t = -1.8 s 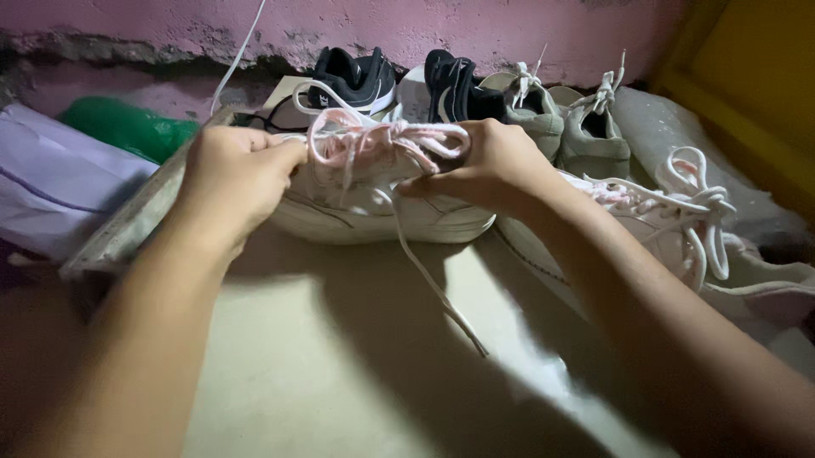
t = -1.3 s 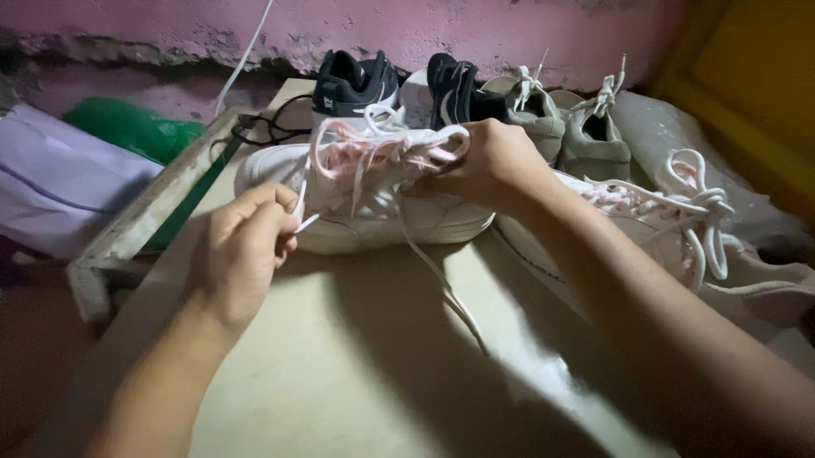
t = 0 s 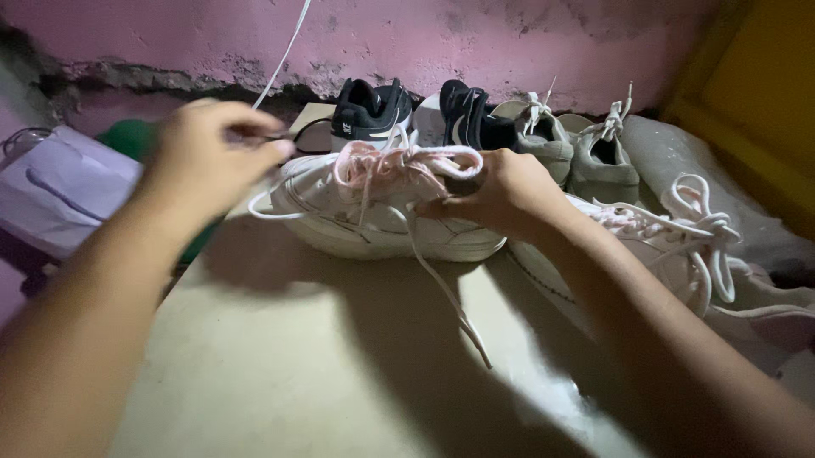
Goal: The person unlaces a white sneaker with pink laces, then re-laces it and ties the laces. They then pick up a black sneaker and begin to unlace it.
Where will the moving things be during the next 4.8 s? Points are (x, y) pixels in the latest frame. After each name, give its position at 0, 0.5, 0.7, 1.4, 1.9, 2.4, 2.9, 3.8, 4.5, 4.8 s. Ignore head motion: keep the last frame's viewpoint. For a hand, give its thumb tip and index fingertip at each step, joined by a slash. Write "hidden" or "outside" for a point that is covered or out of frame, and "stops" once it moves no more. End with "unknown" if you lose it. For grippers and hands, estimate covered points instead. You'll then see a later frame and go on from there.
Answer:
white sneaker with pink laces: (382, 210) (384, 210) (387, 213) (385, 233) (352, 219) (329, 220) (329, 234) stops
white shoelace: (274, 204) (279, 162) (287, 179) (451, 302) (471, 189) (482, 177) (389, 237) (333, 257) stops
left hand: (289, 154)/(272, 140) (249, 162)/(239, 166) (276, 175)/(265, 161) (354, 270)/(334, 180) (316, 263)/(271, 175) (298, 263)/(238, 167) (392, 253)/(390, 210) (322, 205)/(321, 194) (317, 190)/(312, 181) (326, 188)/(321, 180)
right hand: (424, 216)/(454, 191) (424, 212)/(454, 188) (431, 213)/(467, 199) (423, 232)/(427, 224) (559, 185)/(572, 186) (574, 171)/(583, 169) (401, 236)/(407, 219) (381, 196)/(370, 179) (360, 204)/(373, 207) (348, 203)/(367, 209)

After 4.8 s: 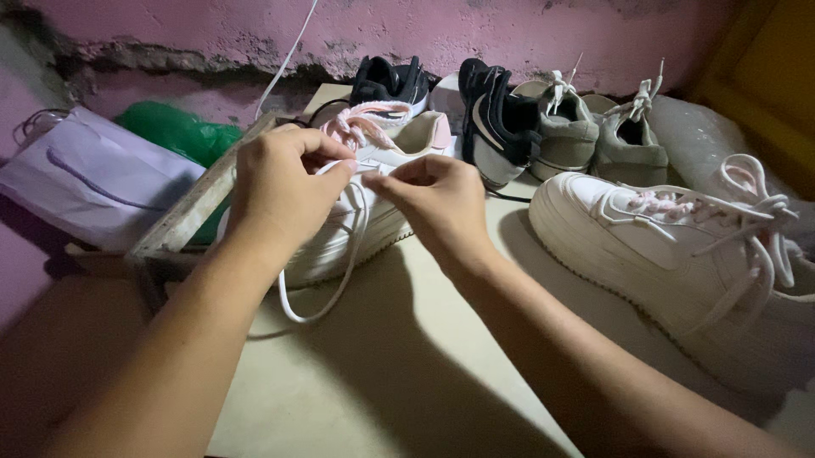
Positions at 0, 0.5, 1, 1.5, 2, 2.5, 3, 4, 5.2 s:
white sneaker with pink laces: (360, 207) (360, 207) (360, 207) (360, 207) (360, 207) (386, 207) (357, 202) (360, 211) (358, 242)
white shoelace: (360, 229) (369, 229) (371, 230) (371, 237) (426, 233) (433, 199) (365, 218) (397, 202) (433, 176)
left hand: (351, 163)/(345, 155) (357, 169)/(353, 162) (377, 180)/(371, 173) (389, 183)/(384, 174) (390, 258)/(305, 128) (344, 282)/(315, 148) (342, 249)/(316, 154) (344, 261)/(304, 142) (341, 112)/(359, 146)
right hand: (374, 180)/(392, 187) (392, 176)/(392, 182) (407, 185)/(401, 188) (415, 173)/(410, 187) (461, 168)/(460, 173) (546, 129)/(544, 139) (426, 198)/(433, 172) (416, 208)/(418, 190) (486, 129)/(490, 119)

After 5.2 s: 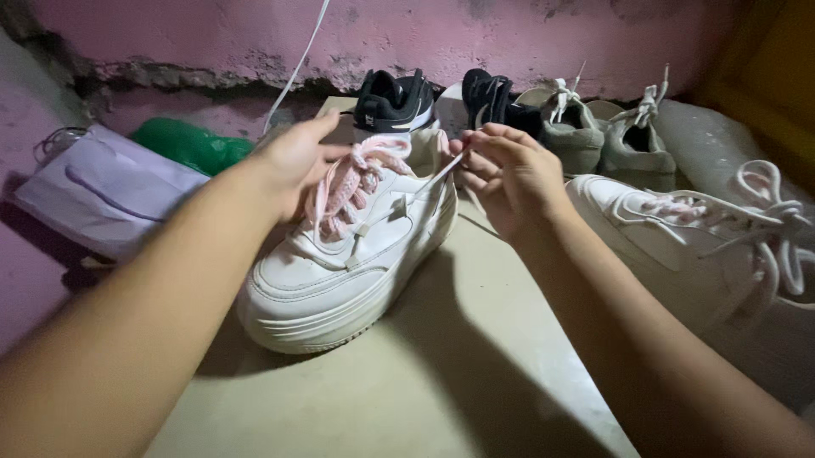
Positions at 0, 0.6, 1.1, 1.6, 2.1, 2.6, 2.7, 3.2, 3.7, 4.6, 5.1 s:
white sneaker with pink laces: (357, 248) (382, 220) (381, 258) (376, 250) (375, 277) (386, 286) (386, 286) (389, 273) (414, 272) (406, 275) (416, 260)
white shoelace: (430, 182) (451, 167) (437, 184) (379, 103) (363, 78) (338, 170) (328, 188) (311, 205) (324, 218) (462, 227) (461, 212)
left hand: (340, 121)/(358, 154) (387, 65)/(389, 43) (511, 70)/(526, 38) (386, 46)/(407, 55) outside (350, 58)/(337, 85) (326, 119)/(295, 143) (342, 225)/(348, 222) (358, 218)/(350, 231) (432, 170)/(433, 160) (430, 166)/(416, 160)
right hand: (480, 134)/(485, 125) (459, 155)/(470, 136) (480, 137)/(460, 114) (455, 130)/(446, 98) (418, 226)/(399, 212) (457, 147)/(433, 155) (441, 174)/(419, 177) (436, 225)/(411, 192) (429, 209)/(423, 159) (451, 214)/(445, 191) (450, 216)/(448, 200)

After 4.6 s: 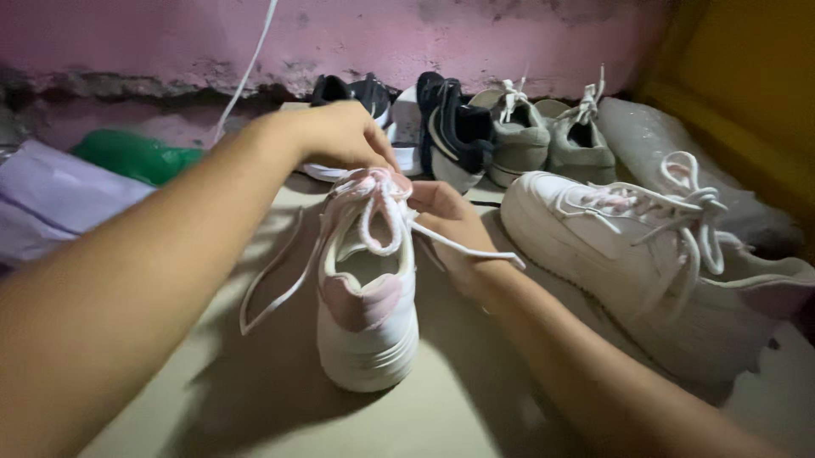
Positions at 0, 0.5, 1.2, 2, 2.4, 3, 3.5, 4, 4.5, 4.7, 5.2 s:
white sneaker with pink laces: (367, 280) (378, 264) (384, 273) (377, 276) (379, 274) (402, 258) (399, 251) (406, 253) (365, 190) (388, 269) (364, 258)
white shoelace: (420, 229) (422, 214) (421, 217) (418, 222) (394, 179) (363, 147) (336, 184) (369, 277) (495, 235) (309, 371) (296, 144)
left hand: (387, 174)/(388, 164) (387, 169)/(374, 164) (400, 181)/(377, 172) (383, 174)/(388, 165) (374, 131)/(364, 127) (339, 107)/(331, 108) (318, 145)/(305, 153) (392, 238)/(375, 265) (426, 269)/(404, 310) (390, 261)/(369, 311) (238, 54)/(276, 87)
right hand: (409, 216)/(403, 194) (407, 218)/(406, 202) (408, 190)/(399, 212) (403, 218)/(408, 225) (403, 216)/(411, 224) (442, 191)/(431, 146) (489, 277)/(482, 265) (436, 223)/(441, 210) (431, 192)/(446, 179) (417, 194)/(436, 181) (471, 138)/(462, 139)

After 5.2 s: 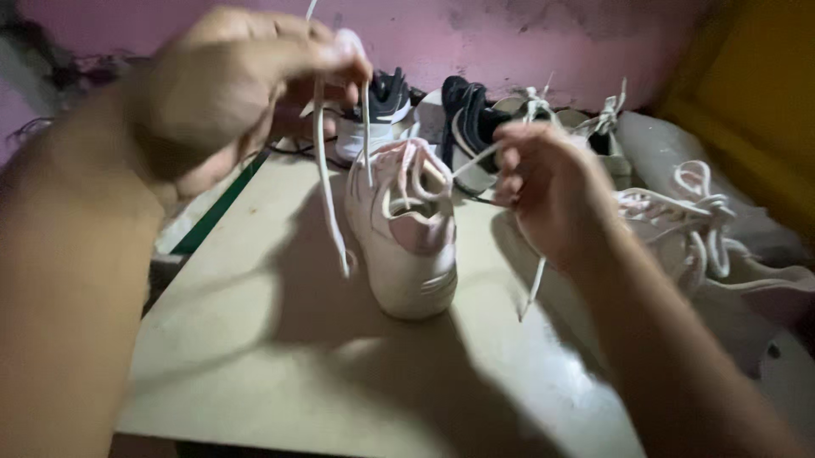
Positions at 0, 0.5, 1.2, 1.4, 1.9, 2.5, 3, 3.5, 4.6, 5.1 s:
white shoelace: (363, 127) (359, 139) (376, 165) (427, 132) (427, 116) (417, 135) (417, 130) (425, 129) (422, 152) (417, 164)
left hand: (338, 43)/(360, 74) (345, 96)/(331, 117) (374, 114)/(368, 146) (380, 61)/(393, 104) (425, 115)/(415, 103) (413, 138)/(394, 132) (416, 102)/(427, 120) (418, 111)/(423, 128) (337, 129)/(350, 139) (306, 148)/(306, 160)
right hand: (516, 135)/(507, 137) (509, 155)/(504, 157) (495, 91)/(486, 109) (461, 85)/(439, 84) (438, 114)/(435, 111) (433, 122)/(427, 112) (419, 132)/(423, 109) (449, 121)/(449, 114) (513, 125)/(520, 132) (515, 148)/(518, 152)

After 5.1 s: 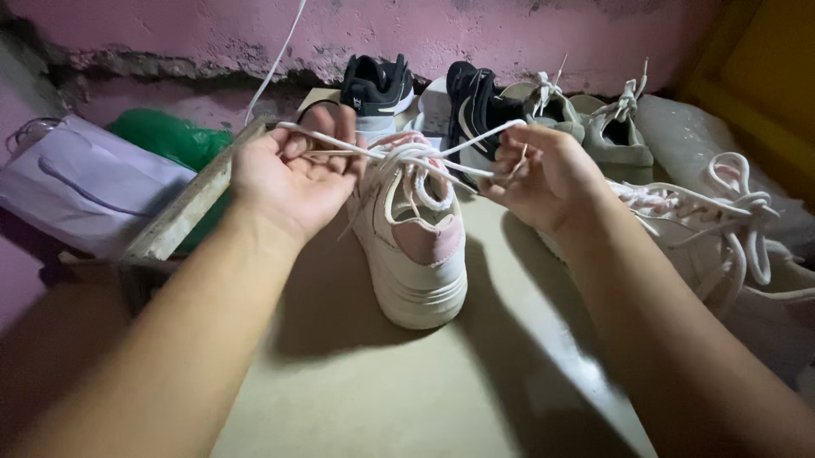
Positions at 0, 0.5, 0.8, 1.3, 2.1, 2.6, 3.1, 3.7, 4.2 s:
white shoelace: (407, 154) (411, 155) (429, 127) (415, 118) (420, 134) (426, 137) (409, 130) (410, 145) (420, 155)
left hand: (288, 138)/(287, 152) (310, 96)/(322, 103) (417, 107)/(433, 93) (411, 102)/(412, 94) (426, 140)/(404, 130) (410, 113)/(391, 114) (397, 90)/(409, 110) (329, 138)/(322, 147) (356, 167)/(372, 175)
right hand: (513, 135)/(516, 140) (537, 100)/(526, 105) (471, 60)/(438, 50) (452, 96)/(432, 106) (448, 109)/(446, 117) (458, 94)/(452, 95) (421, 121)/(425, 101) (514, 141)/(516, 149) (481, 186)/(464, 191)

